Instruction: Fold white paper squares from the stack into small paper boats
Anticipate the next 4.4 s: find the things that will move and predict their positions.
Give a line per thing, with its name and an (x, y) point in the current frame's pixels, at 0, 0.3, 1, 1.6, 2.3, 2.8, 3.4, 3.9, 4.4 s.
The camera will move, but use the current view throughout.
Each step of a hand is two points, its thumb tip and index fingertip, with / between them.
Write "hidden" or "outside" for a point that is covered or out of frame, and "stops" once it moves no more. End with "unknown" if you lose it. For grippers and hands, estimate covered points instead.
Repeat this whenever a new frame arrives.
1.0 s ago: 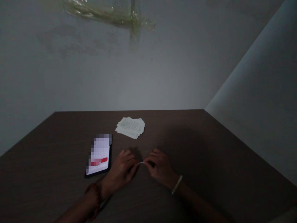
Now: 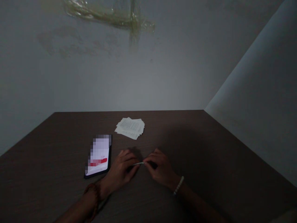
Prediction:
small white paper boat: (140, 164) (141, 164) (141, 160) (141, 162) (144, 161) (143, 163) (142, 159) stops
left hand: (138, 164)/(141, 165) (138, 164)/(138, 168) (140, 164)/(141, 161) (136, 163)/(139, 163) (138, 162)/(138, 165) (137, 162)/(137, 165) (135, 159)/(136, 162) (137, 161)/(137, 164) (138, 164)/(140, 161)
right hand: (145, 163)/(143, 164) (143, 164)/(143, 166) (149, 159)/(145, 160) (148, 162)/(147, 164) (146, 163)/(144, 161) (146, 163)/(143, 158) (149, 157)/(145, 157) (150, 159)/(147, 157) (152, 156)/(151, 157)

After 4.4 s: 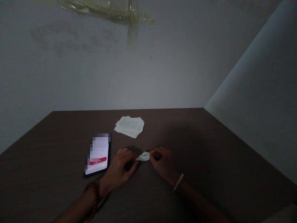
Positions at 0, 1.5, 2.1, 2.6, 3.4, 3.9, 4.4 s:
small white paper boat: (144, 157) (142, 159) (141, 157) (140, 159) (140, 161) (140, 163) (139, 164)
left hand: (138, 162)/(140, 160) (137, 159)/(135, 164) (134, 158)/(131, 165) (136, 162)/(133, 164) (137, 159)/(136, 165) (137, 161)/(135, 170) (137, 161)/(133, 171)
right hand: (152, 155)/(151, 156) (149, 158)/(146, 159) (148, 157)/(149, 160) (148, 158)/(149, 162) (144, 158)/(143, 161) (144, 160)/(144, 163) (143, 160)/(145, 164)

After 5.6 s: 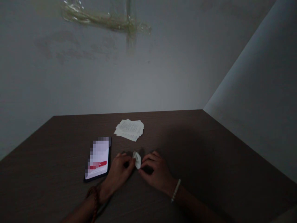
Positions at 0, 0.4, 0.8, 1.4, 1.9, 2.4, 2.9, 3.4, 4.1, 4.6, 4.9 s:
small white paper boat: (137, 160) (137, 159) (146, 145) (163, 125) stops
left hand: (135, 159)/(131, 170) (136, 159)/(131, 170) (137, 161)/(132, 171) (138, 166)/(136, 171) (138, 166)/(136, 171) (137, 166)/(136, 171) (137, 166)/(136, 171) (137, 166)/(137, 170) (136, 165)/(140, 156) stops
right hand: (140, 170)/(141, 170) (141, 168)/(141, 168) (152, 154)/(150, 155) (166, 129)/(166, 130) (165, 128)/(166, 128) (163, 130)/(164, 128) (166, 128)/(165, 126) (148, 137)/(147, 135) (135, 136)/(135, 132) (138, 135)/(138, 137) (138, 135)/(137, 138)

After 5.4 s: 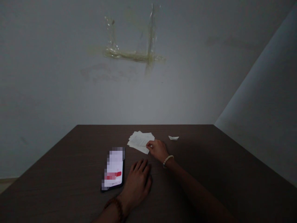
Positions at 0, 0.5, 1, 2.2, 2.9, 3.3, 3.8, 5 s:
white printed paper square: (143, 141) (144, 140) (146, 140) (159, 159) (160, 170) (160, 171) stops
left hand: (149, 177)/(151, 166) (149, 177)/(151, 167) (149, 178)/(151, 167) (146, 173)/(148, 168) (151, 177)/(150, 166) (151, 182)/(150, 167) (150, 177)/(149, 163) (148, 176)/(150, 159)
right hand: (147, 147)/(147, 147) (147, 146)/(147, 147) (149, 146)/(147, 147) (158, 172)/(157, 174) (163, 170)/(161, 169) (165, 174)/(160, 164) (165, 177)/(160, 163) (165, 178)/(161, 158)

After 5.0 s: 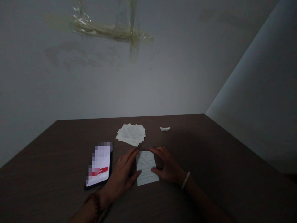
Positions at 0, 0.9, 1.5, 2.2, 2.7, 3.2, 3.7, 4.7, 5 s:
left hand: (137, 170)/(139, 152) (139, 171)/(144, 160) (141, 179)/(146, 166) (141, 178)/(147, 170) (141, 178)/(148, 170) (142, 177)/(148, 172) (142, 177)/(146, 174) (141, 177)/(145, 178) (140, 177)/(145, 177)
right hand: (154, 170)/(150, 150) (153, 170)/(149, 154) (152, 165)/(149, 164) (151, 170)/(147, 165) (153, 174)/(149, 170) (155, 176)/(150, 169) (155, 177)/(150, 171) (156, 177)/(150, 171) (157, 173)/(150, 168)

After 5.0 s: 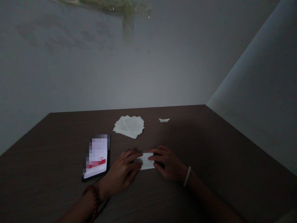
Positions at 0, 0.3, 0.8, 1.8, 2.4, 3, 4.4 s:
right hand: (155, 164)/(148, 160) (155, 162)/(148, 160) (154, 163)/(149, 160) (155, 163)/(148, 157) (155, 163)/(144, 153) (155, 163)/(149, 153) (154, 163)/(152, 153)

